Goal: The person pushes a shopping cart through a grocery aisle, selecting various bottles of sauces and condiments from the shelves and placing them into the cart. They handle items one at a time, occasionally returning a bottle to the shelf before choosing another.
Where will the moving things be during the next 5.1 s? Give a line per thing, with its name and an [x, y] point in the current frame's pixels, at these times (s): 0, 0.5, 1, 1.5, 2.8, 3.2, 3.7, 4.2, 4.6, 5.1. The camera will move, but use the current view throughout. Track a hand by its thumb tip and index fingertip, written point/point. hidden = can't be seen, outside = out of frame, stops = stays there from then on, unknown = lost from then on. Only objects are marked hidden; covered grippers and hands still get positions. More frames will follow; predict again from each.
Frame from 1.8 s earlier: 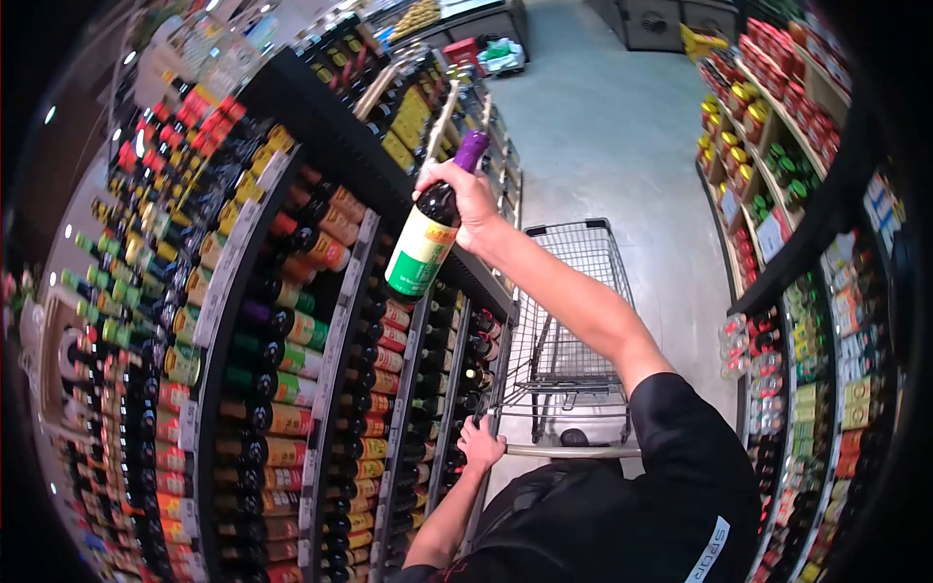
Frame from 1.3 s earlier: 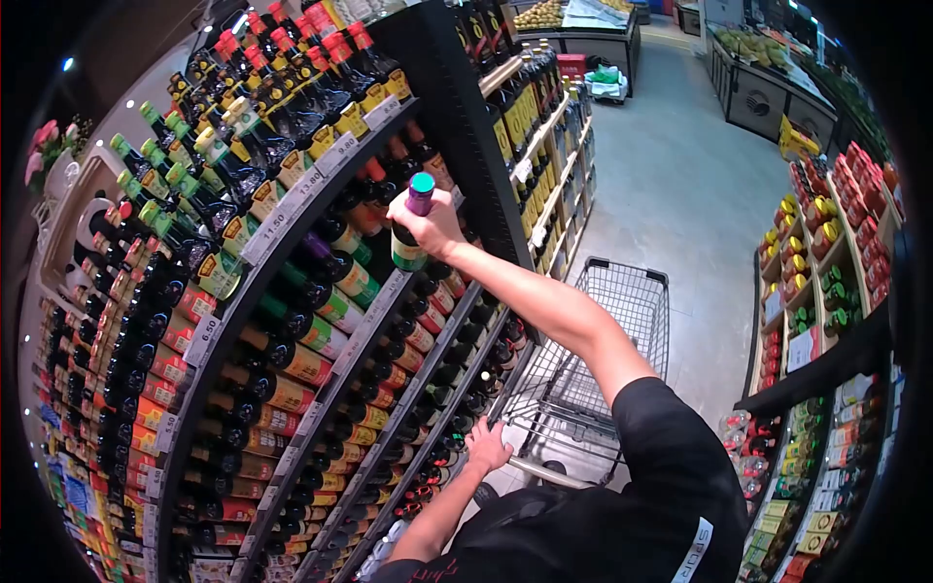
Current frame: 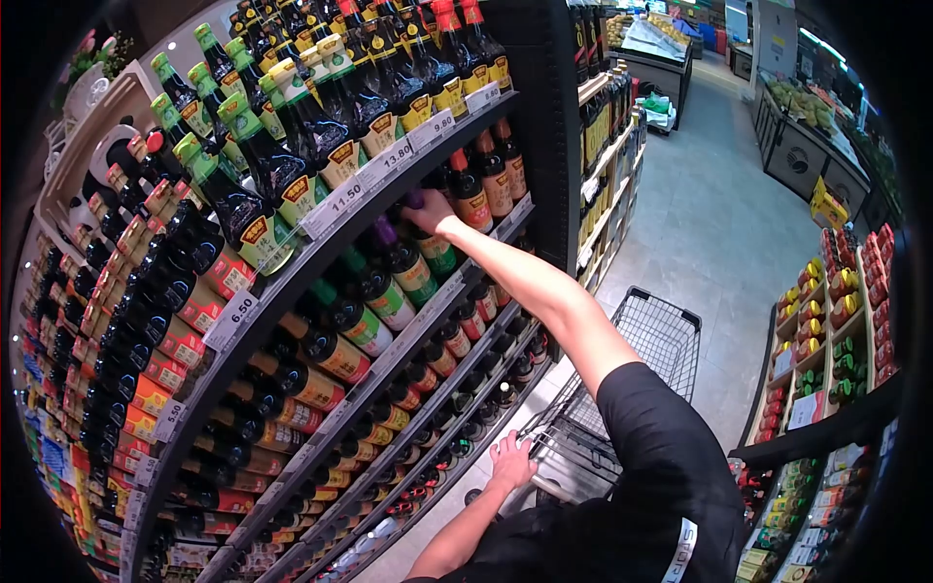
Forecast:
wire shopping cart: [627, 386] [628, 387] [615, 416] [610, 426] [580, 446] [580, 446] [616, 420] [617, 417] [613, 411] [613, 404]
red-capped dark sauce bottle with red label: hidden hidden [206, 519] [206, 519] [197, 525] outside [564, 416] [588, 397] [568, 423] [561, 423]
left hand: [533, 465]/[528, 439] [534, 465]/[527, 439] [533, 464]/[525, 440] [534, 484]/[531, 469] [392, 571]/[393, 565] [399, 547]/[397, 536] [525, 508]/[534, 486] [538, 504]/[532, 497] [535, 510]/[527, 505] [532, 512]/[528, 508]
right hand: [399, 213]/[403, 202] [396, 214]/[401, 208] [474, 231]/[475, 215] [432, 390]/[404, 378] [179, 534]/[187, 521] outside [548, 417]/[554, 411] [581, 393]/[584, 388] [562, 420]/[565, 414] [560, 423]/[563, 414]

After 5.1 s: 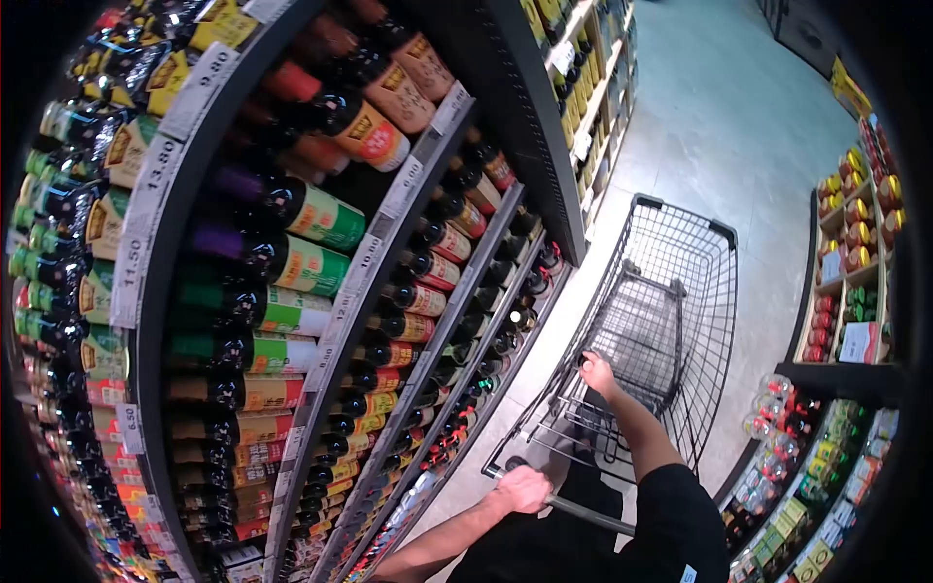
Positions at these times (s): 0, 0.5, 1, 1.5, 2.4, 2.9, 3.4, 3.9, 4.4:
wire shopping cart: [641, 350] [632, 355] [631, 352] [629, 350] [641, 361] [638, 357] [642, 353] [658, 354] [661, 384]
purple-necked sauce bottle with green label: [306, 210] [306, 210] [323, 207] [347, 180] [634, 351] [617, 374] [600, 377] [580, 364] [578, 334]
right hand: [581, 366]/[584, 352] [410, 275]/[417, 250] [243, 198]/[250, 170] [245, 181]/[271, 178] [623, 348]/[630, 340] [604, 370]/[610, 361] [600, 378]/[610, 368] [591, 388]/[608, 362] [622, 505]/[631, 498]

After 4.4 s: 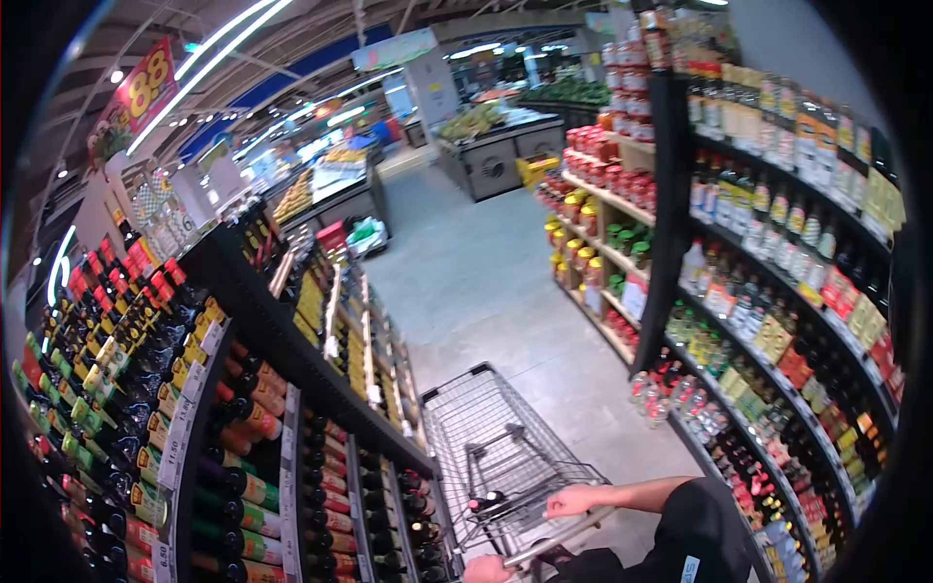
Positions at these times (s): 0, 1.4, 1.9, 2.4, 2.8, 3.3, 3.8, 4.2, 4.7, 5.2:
wire shopping cart: [503, 459] [552, 526] [561, 556] outside outside outside outside outside outside outside
left hand: [518, 569]/[502, 569] outside unknown
right hand: [545, 515]/[557, 512] [617, 581]/[617, 572] unknown

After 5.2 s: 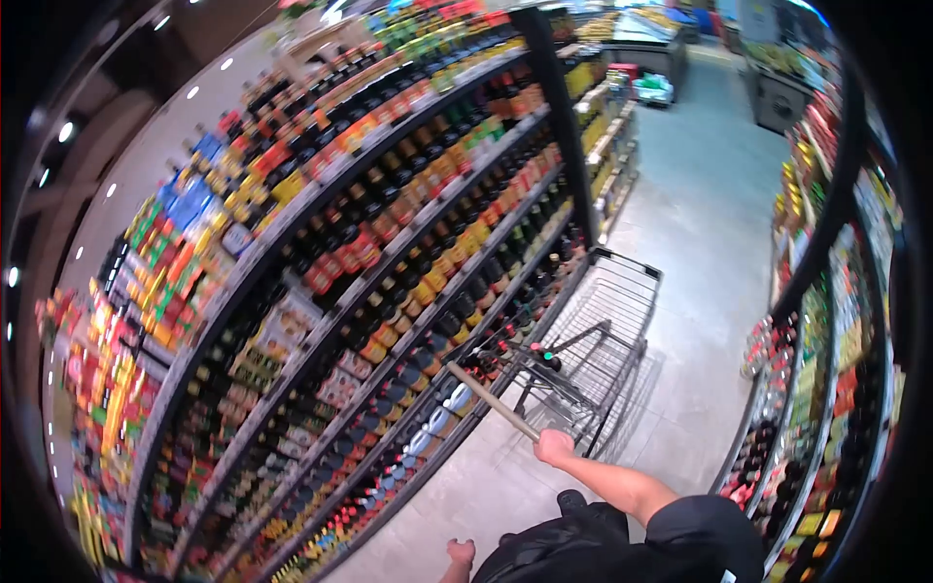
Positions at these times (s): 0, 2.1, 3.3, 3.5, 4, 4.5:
wire shopping cart: [571, 347] [496, 408] [411, 473] [402, 487] [352, 516] [343, 526]
left hand: [471, 541]/[453, 540] outside [355, 514]/[362, 501] [345, 526]/[348, 516] [341, 540]/[344, 536] [334, 547]/[338, 544]
right hand: [536, 447]/[543, 446] [489, 494]/[507, 494] [412, 549]/[429, 551] [399, 565]/[417, 569] [224, 492]/[228, 483] [180, 452]/[184, 445]

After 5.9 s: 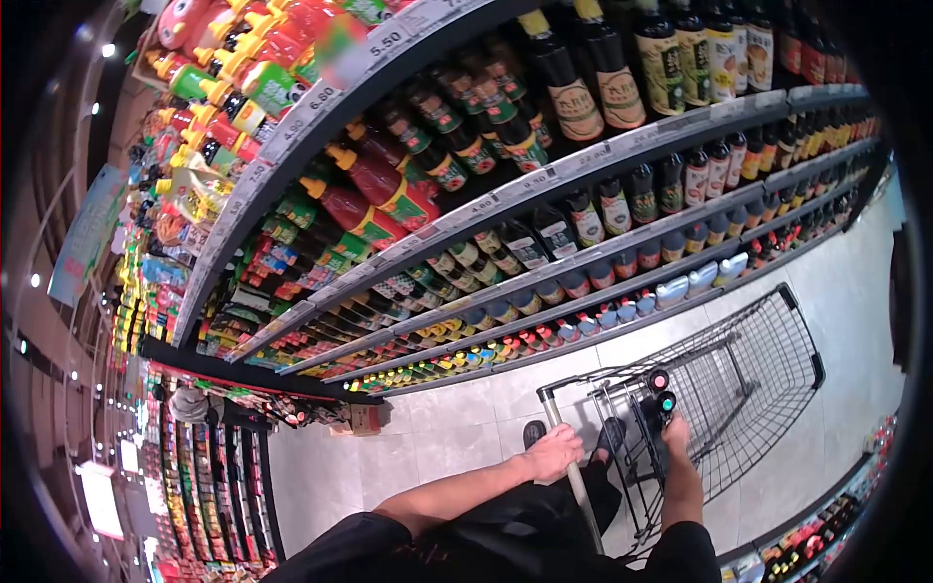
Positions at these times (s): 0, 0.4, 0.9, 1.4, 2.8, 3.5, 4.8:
wire shopping cart: [692, 408] [690, 402] [656, 416] [609, 426] [592, 428] [577, 434] [535, 451]
small gold-capped sauce bottle: [663, 427] [676, 423] [641, 430] stops
red squeeze bottle with yellow cap: [386, 187] [386, 187] [386, 187] [390, 193] [610, 471] [591, 475] [423, 501]
left hand: [566, 465]/[574, 460] [568, 466]/[572, 461] [558, 471]/[571, 457] [537, 460]/[551, 444] [481, 460]/[491, 454] [480, 459]/[485, 455] [440, 458]/[445, 453]
right hand: [668, 423]/[674, 416] [675, 412]/[691, 402] [437, 251]/[449, 236] [347, 171]/[368, 147] [609, 466]/[622, 467] [617, 470]/[632, 460] [543, 534]/[539, 535]

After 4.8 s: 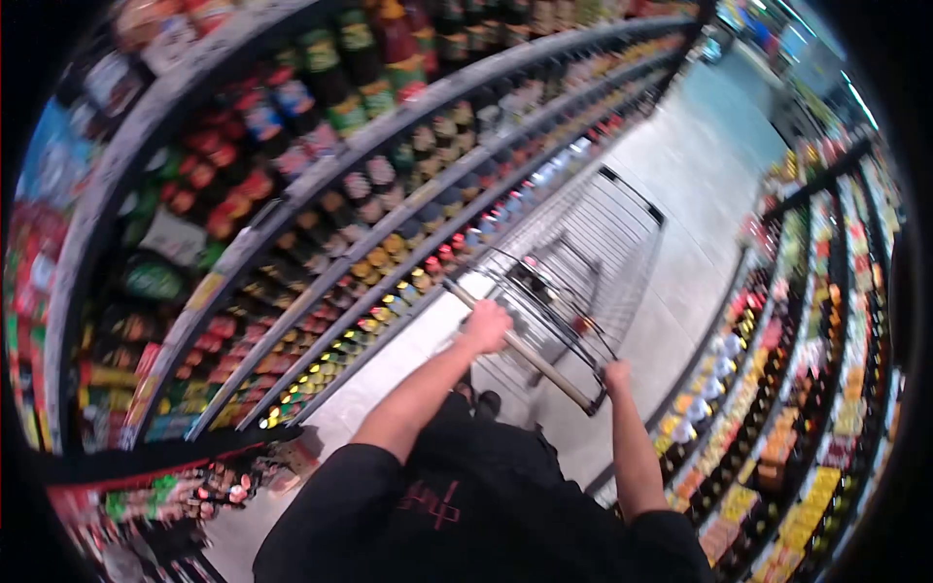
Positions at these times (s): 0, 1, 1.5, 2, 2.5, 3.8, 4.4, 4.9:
wire shopping cart: [569, 277] [505, 342] [464, 375] [474, 375] [502, 364] [484, 393] [432, 424] [381, 456]
red-capped bottle with blue neck label: [308, 121] [308, 121] [280, 132] [243, 182] [527, 351] [517, 407] [486, 420] [486, 420]
left hand: [499, 341]/[500, 332] [462, 414]/[462, 397] [427, 425]/[429, 408] [429, 416]/[429, 404] [412, 440]/[417, 428] [405, 471]/[406, 463] [379, 484]/[389, 474] [353, 501]/[363, 484]
right hand: [608, 363]/[605, 367] [256, 154]/[277, 125] [231, 123]/[266, 107] [193, 191]/[216, 169] [513, 350]/[529, 345] [513, 408]/[526, 389] [184, 367]/[184, 349] [161, 339]/[168, 321]

